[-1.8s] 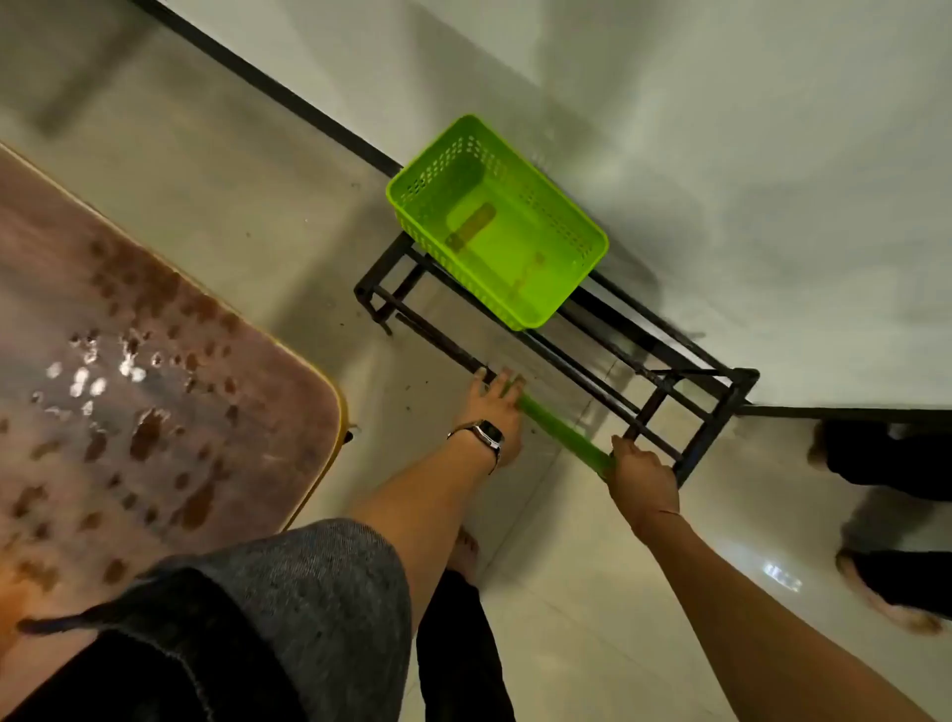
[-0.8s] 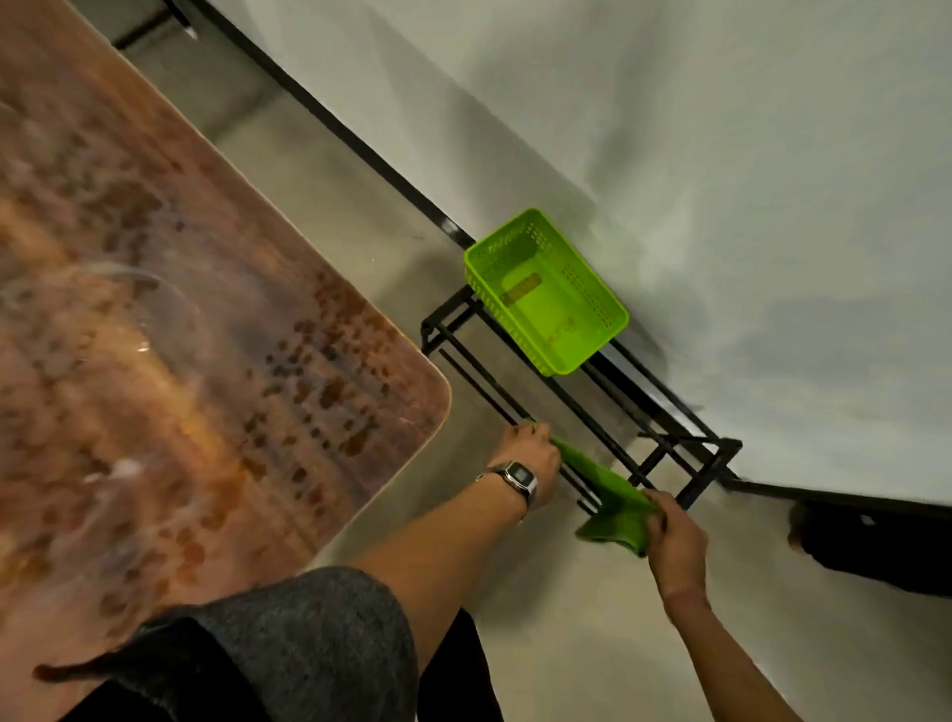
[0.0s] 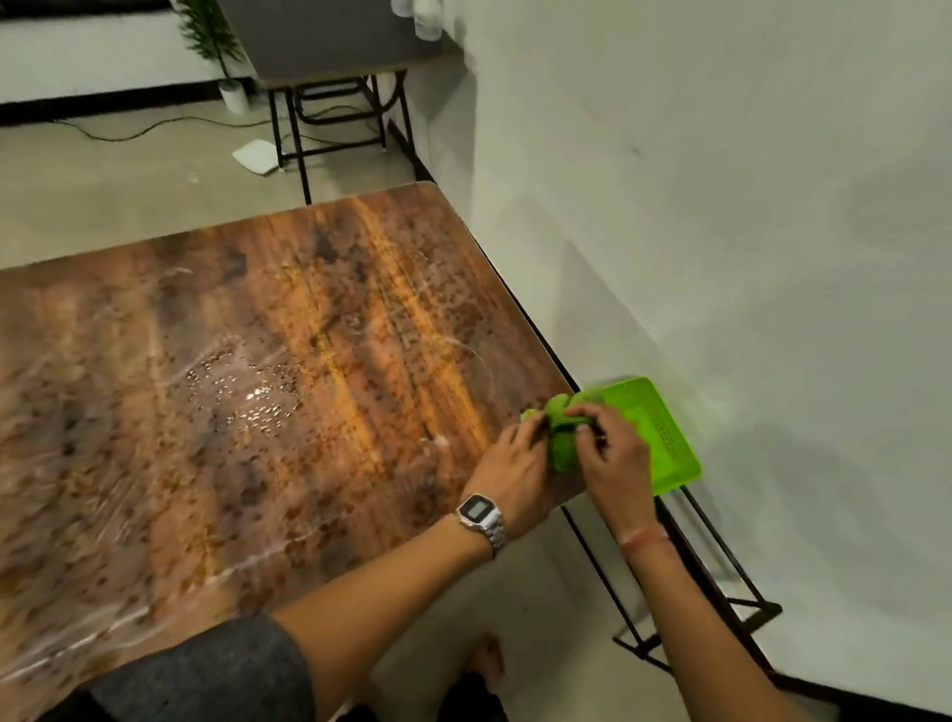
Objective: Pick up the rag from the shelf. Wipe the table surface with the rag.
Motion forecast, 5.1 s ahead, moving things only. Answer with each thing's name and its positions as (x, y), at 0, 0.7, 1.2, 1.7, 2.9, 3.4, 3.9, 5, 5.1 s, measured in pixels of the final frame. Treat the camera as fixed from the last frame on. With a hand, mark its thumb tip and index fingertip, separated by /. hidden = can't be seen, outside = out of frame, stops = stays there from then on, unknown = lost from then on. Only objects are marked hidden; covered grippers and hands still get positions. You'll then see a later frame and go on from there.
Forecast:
green rag: (562, 432) (474, 427) (552, 447) (471, 435) (525, 373) (458, 347) (428, 378) (384, 317) (402, 319)
left hand: (563, 469)/(551, 422) (425, 422)/(425, 388) (420, 421)/(422, 388) (419, 421)/(421, 387) (413, 421)/(408, 387) (402, 417)/(392, 379) (401, 418)/(393, 387) (327, 315)/(321, 294) (326, 315)/(320, 293)
right hand: (578, 427)/(564, 416) (459, 443)/(469, 407) (538, 456)/(551, 442) (461, 453)/(456, 423) (523, 388)/(540, 345) (470, 362)/(460, 316) (415, 395)/(415, 346) (366, 340)/(359, 308) (392, 346)/(376, 316)

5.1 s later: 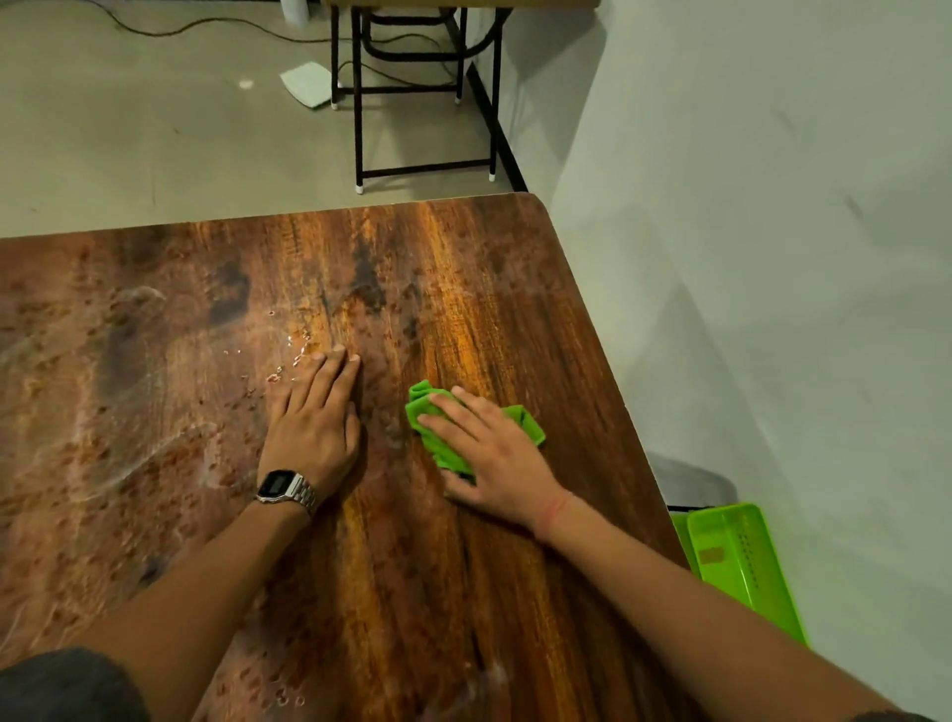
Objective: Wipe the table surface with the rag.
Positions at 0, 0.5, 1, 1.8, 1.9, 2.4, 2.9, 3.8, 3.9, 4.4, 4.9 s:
green rag: (464, 427) (483, 297) (527, 366) (429, 281) (427, 266) (532, 236) (318, 296) (420, 267) (433, 268) (143, 290) (302, 242)
left hand: (353, 407)/(349, 361) (357, 405)/(351, 359) (355, 406)/(349, 360) (356, 407)/(349, 362) (356, 407)/(349, 361) (356, 406)/(348, 360) (356, 410)/(351, 367) (313, 443)/(323, 416) (194, 435)/(207, 399) outside outside
right hand: (442, 471)/(427, 416) (443, 290)/(471, 258) (519, 384)/(505, 339) (390, 295)/(399, 256) (390, 279)/(400, 240) (517, 225)/(535, 201) (286, 318)/(272, 280) (394, 274)/(404, 239) (407, 272)/(423, 240) (92, 294)/(110, 246) (265, 239)/(281, 206)

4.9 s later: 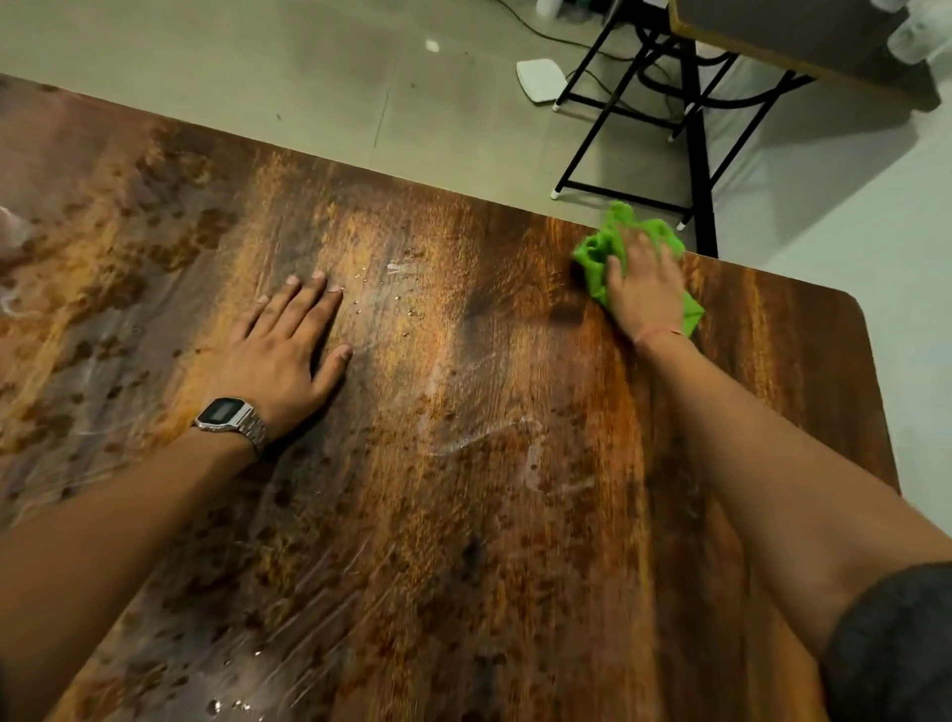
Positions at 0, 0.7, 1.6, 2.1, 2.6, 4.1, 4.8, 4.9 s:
green rag: (637, 271) (437, 316) (512, 268) (583, 274) (411, 326) (360, 212) (59, 151) (9, 145)
left hand: (344, 343)/(331, 284) (344, 345)/(332, 285) (327, 342)/(322, 284) (327, 342)/(311, 282) (323, 341)/(315, 276) (364, 214)/(377, 174) (60, 149)/(71, 104) (11, 141)/(20, 96)
right hand: (610, 257)/(626, 228) (413, 338)/(394, 294) (487, 256)/(508, 220) (551, 271)/(568, 235) (359, 332)/(385, 280) (376, 221)/(394, 182) (65, 156)/(83, 106) (12, 149)/(30, 97)

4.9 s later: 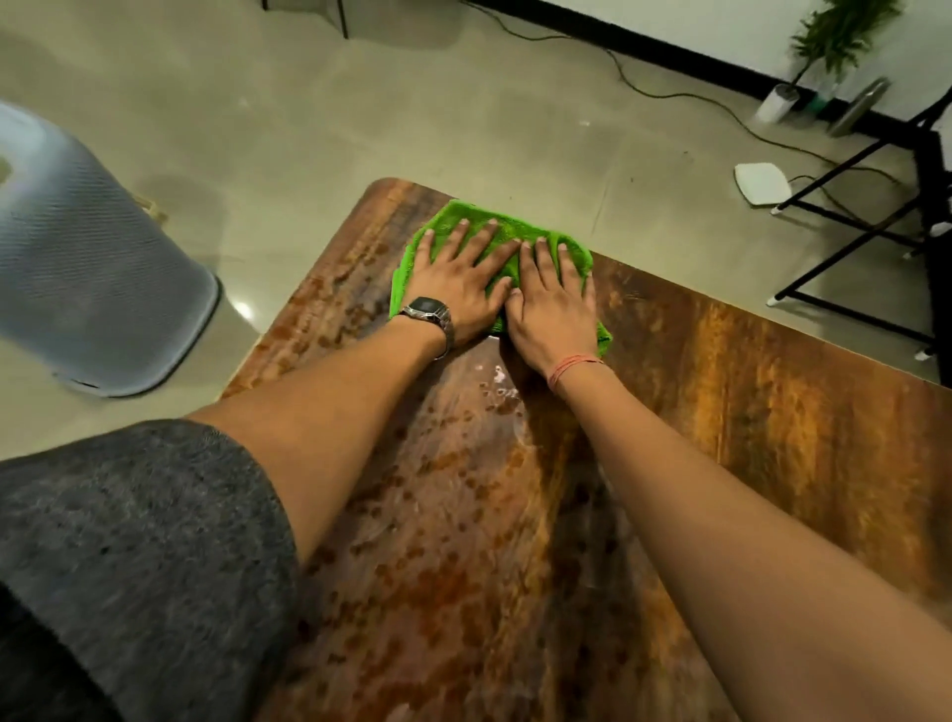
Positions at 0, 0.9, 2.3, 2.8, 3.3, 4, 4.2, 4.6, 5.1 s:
green rag: (498, 277) (509, 274) (529, 365) (275, 403) (218, 555) (460, 299) (577, 427) (402, 477) (233, 630)
left hand: (506, 276)/(511, 236) (536, 279)/(542, 237) (523, 366)/(539, 319) (303, 406)/(305, 353) (276, 557)/(271, 489) (483, 303)/(487, 258) (597, 446)/(611, 394) (385, 490)/(386, 427) (226, 694)/(190, 619)
right hand: (513, 285)/(528, 241) (616, 301)/(634, 266) (584, 321)/(584, 276) (311, 424)/(315, 360) (301, 578)/(294, 508) (668, 393)/(676, 349) (672, 393)/(674, 349) (670, 392)/(674, 350) (214, 657)/(215, 557)

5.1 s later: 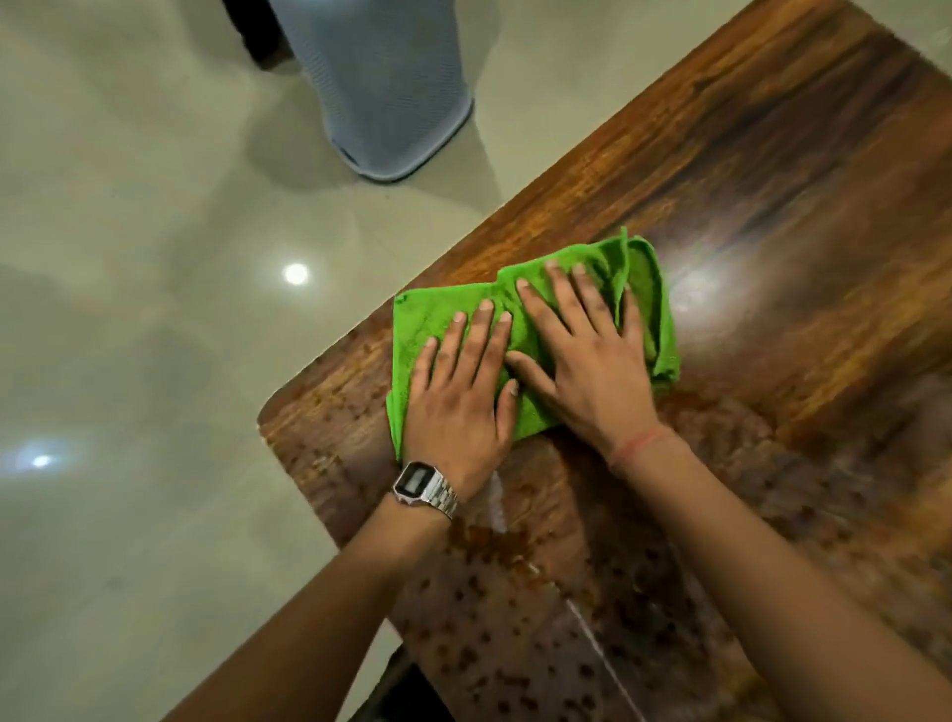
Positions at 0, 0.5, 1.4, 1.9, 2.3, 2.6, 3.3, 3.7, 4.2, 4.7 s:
green rag: (528, 342) (368, 415) (441, 377) (392, 467) (500, 598) (533, 652) (490, 438) outside outside outside
left hand: (513, 380)/(500, 320) (351, 479)/(318, 421) (435, 416)/(403, 358) (371, 515)/(341, 455) (495, 657)/(472, 579) (521, 701)/(505, 616) (493, 455)/(469, 392) outside/(946, 431) unknown
right hand: (515, 351)/(529, 286) (339, 439)/(337, 375) (435, 379)/(448, 308) (384, 493)/(371, 427) (511, 629)/(506, 551) (541, 674)/(546, 595) (510, 459)/(512, 393) outside outside outside

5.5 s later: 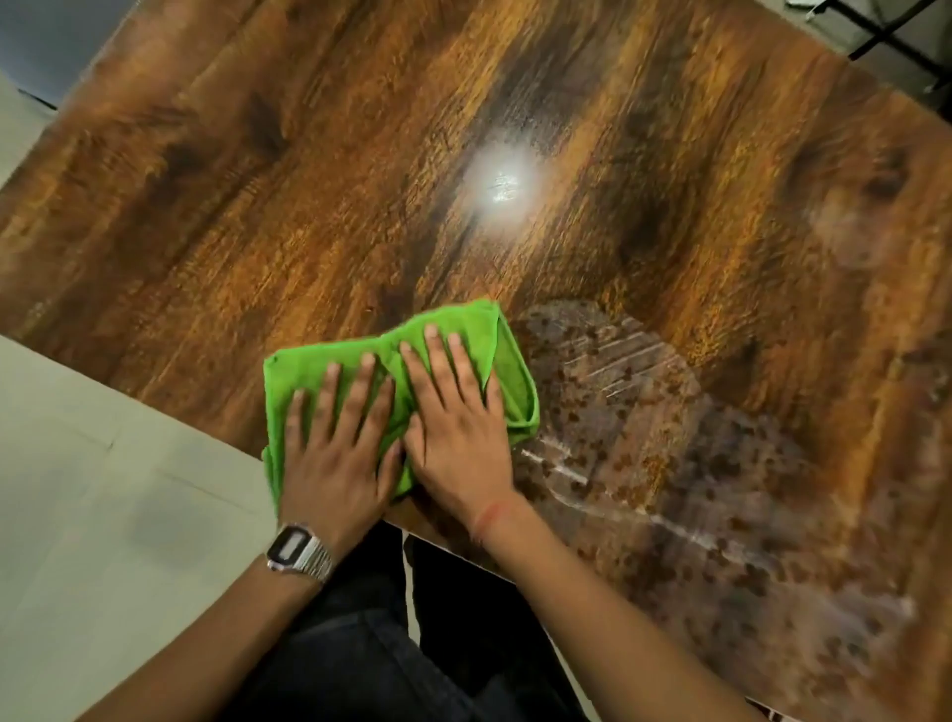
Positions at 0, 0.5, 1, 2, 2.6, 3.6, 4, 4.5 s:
green rag: (399, 402) (445, 418) (563, 316) (658, 379) (671, 523) (758, 624) (905, 616) (824, 670)
left hand: (394, 437)/(380, 381) (441, 443)/(428, 389) (559, 336)/(558, 285) (654, 398)/(664, 348) (664, 538)/(682, 484) (754, 644)/(775, 591) (902, 631)/(923, 591) (827, 700)/(850, 657)
right hand: (414, 417)/(415, 345) (456, 435)/(463, 364) (579, 334)/(598, 278) (670, 407)/(704, 359) (684, 545)/(722, 497) (760, 648)/(814, 616) (911, 638)/outside (840, 716)/(891, 691)

